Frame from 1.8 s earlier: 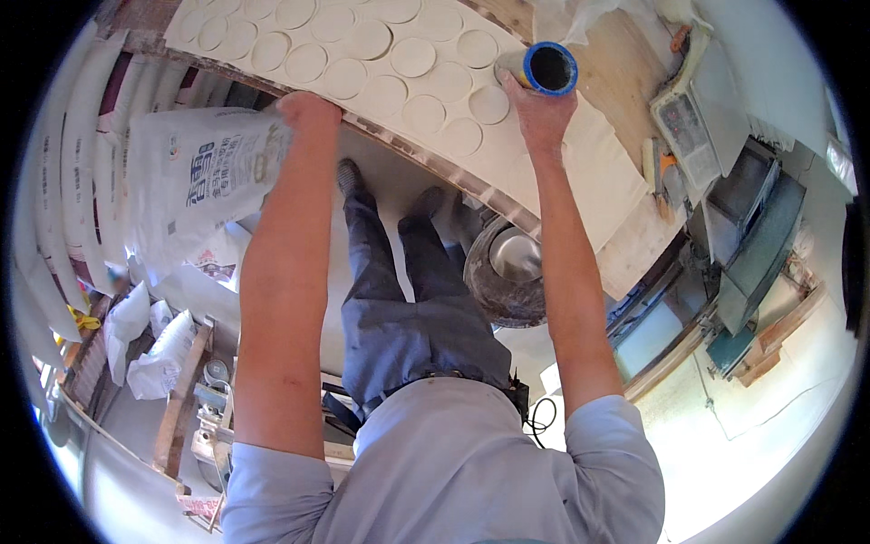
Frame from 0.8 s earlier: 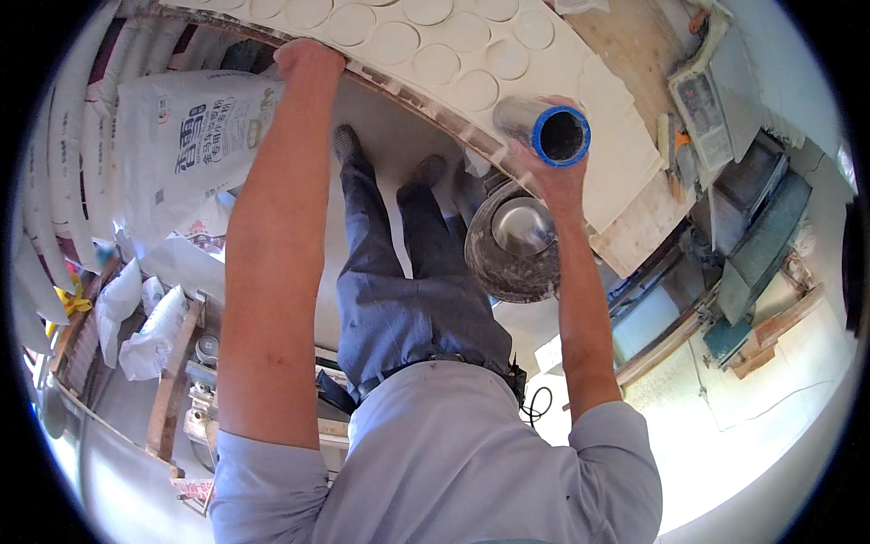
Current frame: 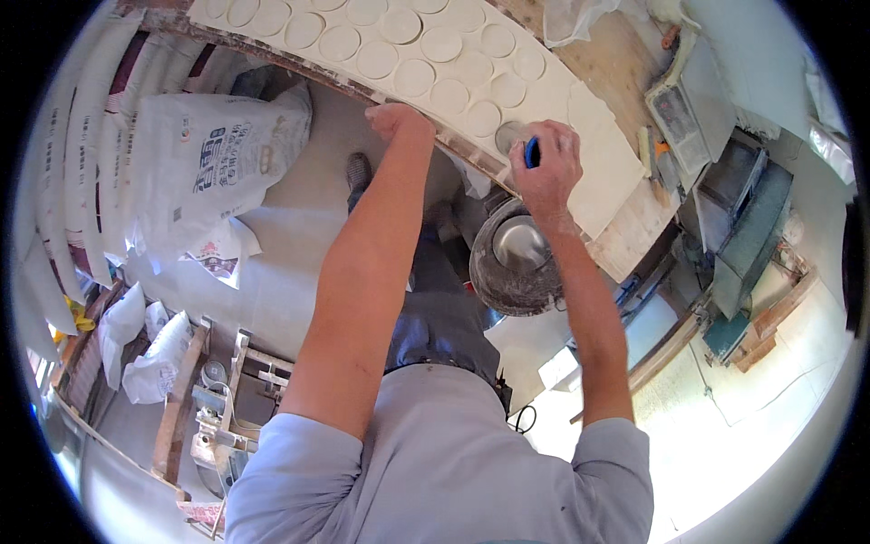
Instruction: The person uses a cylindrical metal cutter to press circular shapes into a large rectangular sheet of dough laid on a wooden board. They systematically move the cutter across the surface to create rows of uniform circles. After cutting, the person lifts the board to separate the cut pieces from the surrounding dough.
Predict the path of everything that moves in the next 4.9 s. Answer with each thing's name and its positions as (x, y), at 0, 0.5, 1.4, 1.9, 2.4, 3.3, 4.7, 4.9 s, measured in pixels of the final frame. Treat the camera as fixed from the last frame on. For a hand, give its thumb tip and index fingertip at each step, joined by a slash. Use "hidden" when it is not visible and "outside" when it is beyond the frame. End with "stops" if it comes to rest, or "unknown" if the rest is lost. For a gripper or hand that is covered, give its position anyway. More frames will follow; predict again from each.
metal cylinder cutter with blue rim: (523, 144) (556, 150) (556, 119) (549, 112) (600, 112) (579, 85) (575, 167) (566, 168)
left hand: (411, 105)/(391, 107) (392, 116)/(386, 119) (391, 98)/(383, 110) (376, 104)/(379, 108) (370, 97)/(370, 105) (392, 103)/(379, 112) (388, 115)/(383, 119) (389, 115)/(382, 114)
right hand: (520, 143)/(533, 129) (526, 154)/(557, 132) (555, 125)/(570, 96) (546, 112)/(554, 103) (573, 114)/(600, 101) (584, 79)/(595, 59) (547, 178)/(568, 147) (542, 177)/(561, 148)

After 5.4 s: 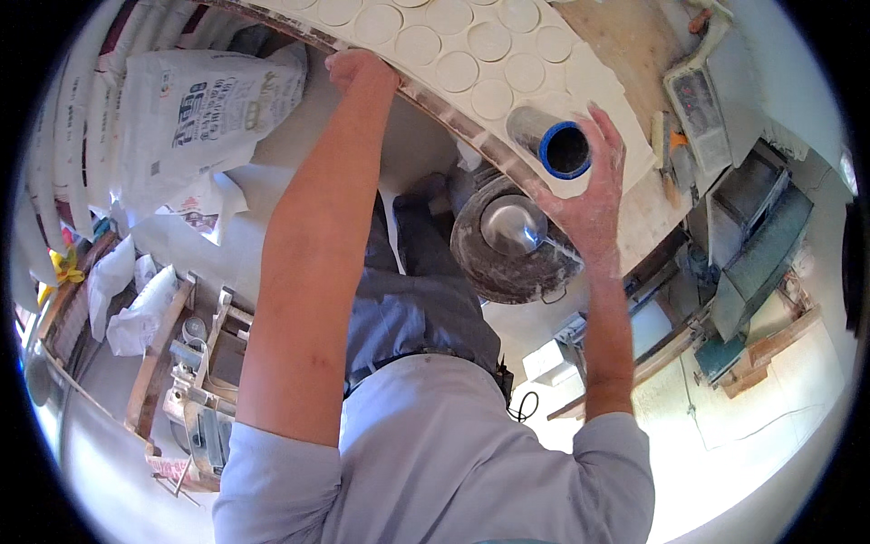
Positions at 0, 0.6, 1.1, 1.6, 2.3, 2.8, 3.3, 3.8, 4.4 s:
metal cylinder cutter with blue rim: (548, 140) (536, 138) (592, 145) (605, 117) (574, 135) (591, 113) (580, 110) (564, 99) (625, 114)
left hand: (377, 72)/(364, 67) (372, 50)/(359, 59) (368, 75)/(358, 73) (361, 74)/(354, 73) (370, 67)/(357, 70) (369, 70)/(357, 76) (369, 78)/(358, 71) (371, 72)/(356, 75) (364, 77)/(356, 76)
right hand: (543, 161)/(576, 119) (534, 142)/(546, 123) (564, 145)/(602, 125) (612, 123)/(621, 116) (600, 143)/(598, 116) (560, 122)/(591, 92) (567, 123)/(596, 88) (563, 107)/(566, 98) (594, 111)/(619, 110)

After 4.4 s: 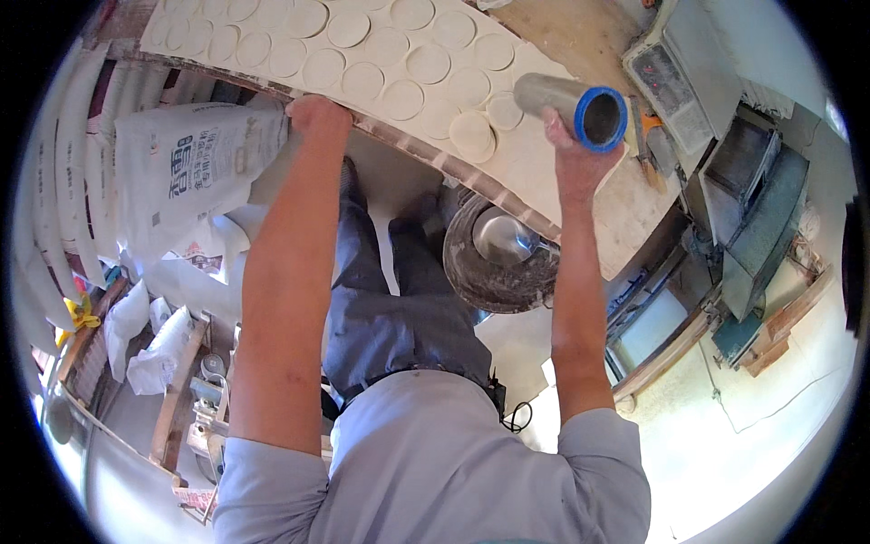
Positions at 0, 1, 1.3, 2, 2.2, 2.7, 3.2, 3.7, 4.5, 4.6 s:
metal cylinder cutter with blue rim: (571, 107) (533, 73) (536, 75) (610, 87) (577, 156) (540, 179) (528, 181) (518, 169) (583, 157) (583, 151)
right hand: (539, 112)/(565, 104) (535, 78)/(540, 54) (539, 71)/(541, 63) (571, 89)/(610, 78) (550, 163)/(584, 137) (510, 188)/(541, 158) (526, 195)/(556, 165) (517, 180)/(521, 171) (565, 157)/(591, 151) (583, 151)/(602, 145)

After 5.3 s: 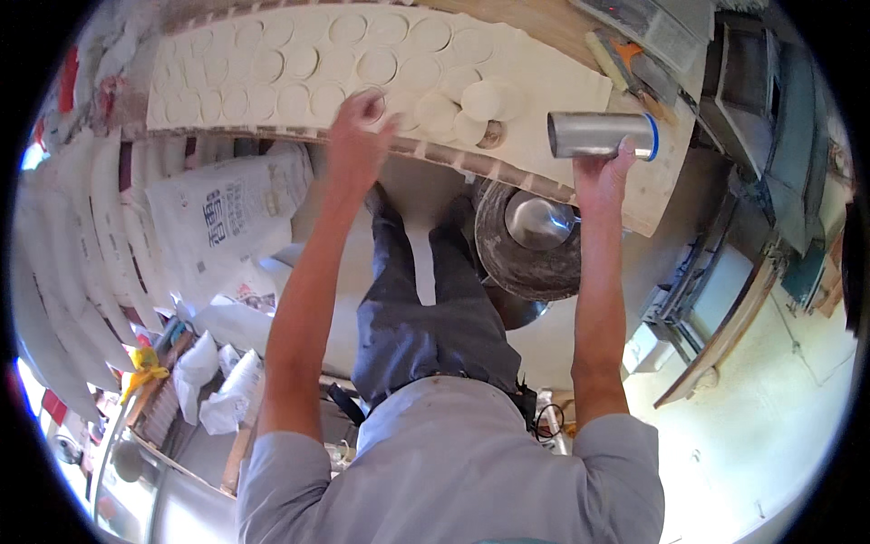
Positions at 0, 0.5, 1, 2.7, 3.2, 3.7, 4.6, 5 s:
metal cylinder cutter with blue rim: (602, 136) (593, 185) (585, 185) (526, 87) (499, 85) (495, 85) (554, 92) (533, 89)
small stack of round dough discs: (485, 99) (492, 100) (485, 92) (474, 133) stops
left hand: (392, 125)/(375, 101) (487, 116)/(483, 81) (491, 103)/(471, 74) (345, 134)/(338, 133) (354, 146)/(352, 145) (352, 141)/(347, 131) (347, 146)/(342, 133) (345, 144)/(342, 138)
right hand: (627, 139)/(610, 121) (613, 193)/(605, 172) (599, 192)/(598, 180) (498, 107)/(518, 80) (505, 88)/(505, 82) (495, 91)/(493, 83) (520, 105)/(550, 77) (504, 105)/(528, 83)

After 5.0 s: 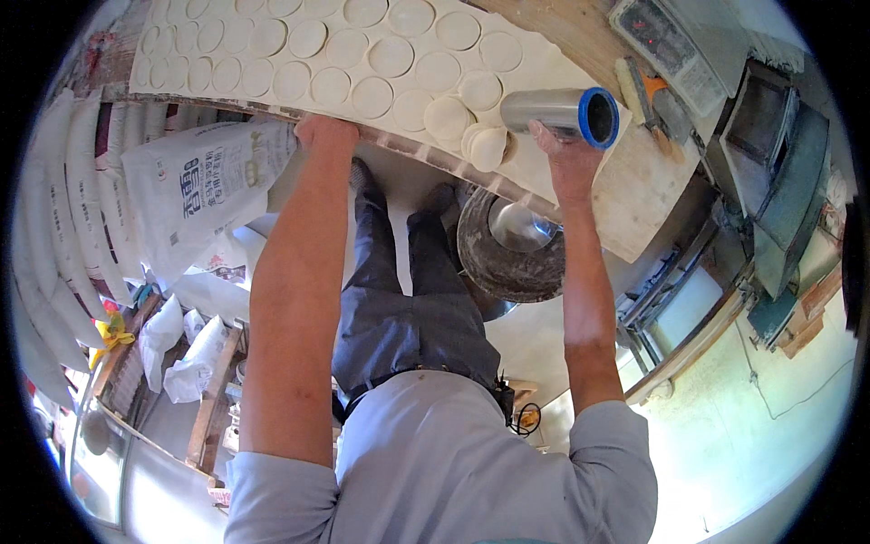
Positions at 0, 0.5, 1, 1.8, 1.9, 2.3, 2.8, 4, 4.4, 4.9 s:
metal cylinder cutter with blue rim: (560, 114) (559, 111) (596, 110) (576, 76) (573, 75) (554, 67) (571, 73) (557, 182) (544, 173) (558, 173)
right hand: (527, 125)/(556, 106) (519, 126)/(550, 105) (569, 116)/(608, 93) (539, 90)/(565, 76) (547, 90)/(574, 73) (558, 62)/(558, 53) (538, 70)/(566, 66) (533, 195)/(571, 157) (542, 175)/(544, 168) (530, 174)/(572, 160)

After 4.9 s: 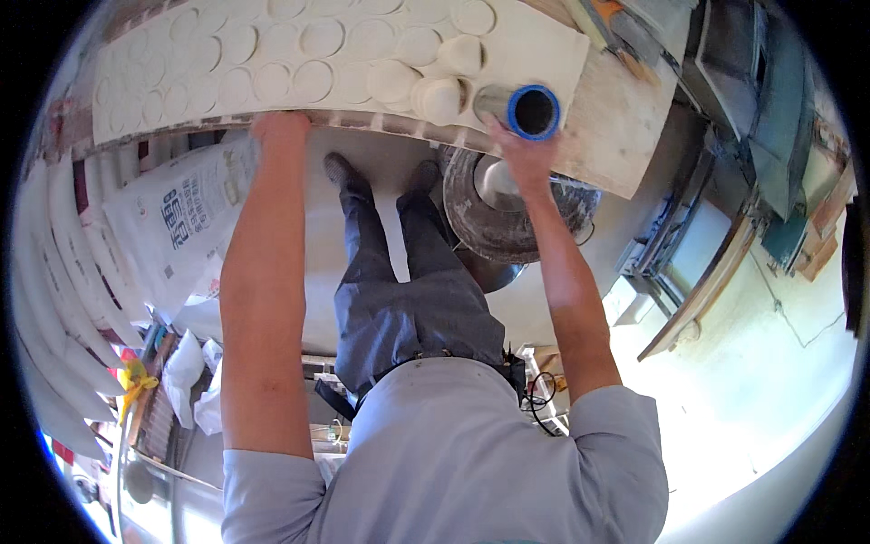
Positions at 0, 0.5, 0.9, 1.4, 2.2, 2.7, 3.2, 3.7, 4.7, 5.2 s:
metal cylinder cutter with blue rim: (518, 109) (559, 99) (546, 74) (527, 67) (532, 67) (567, 48) (553, 17) (563, 19) (549, 26) (529, 22)
right hand: (487, 117)/(530, 93) (521, 105)/(548, 95) (512, 86)/(535, 78) (527, 74)/(541, 54) (502, 72)/(535, 63) (541, 51)/(567, 39) (524, 28)/(551, 18) (571, 21)/(588, 11) (522, 40)/(541, 18) (535, 21)/outside

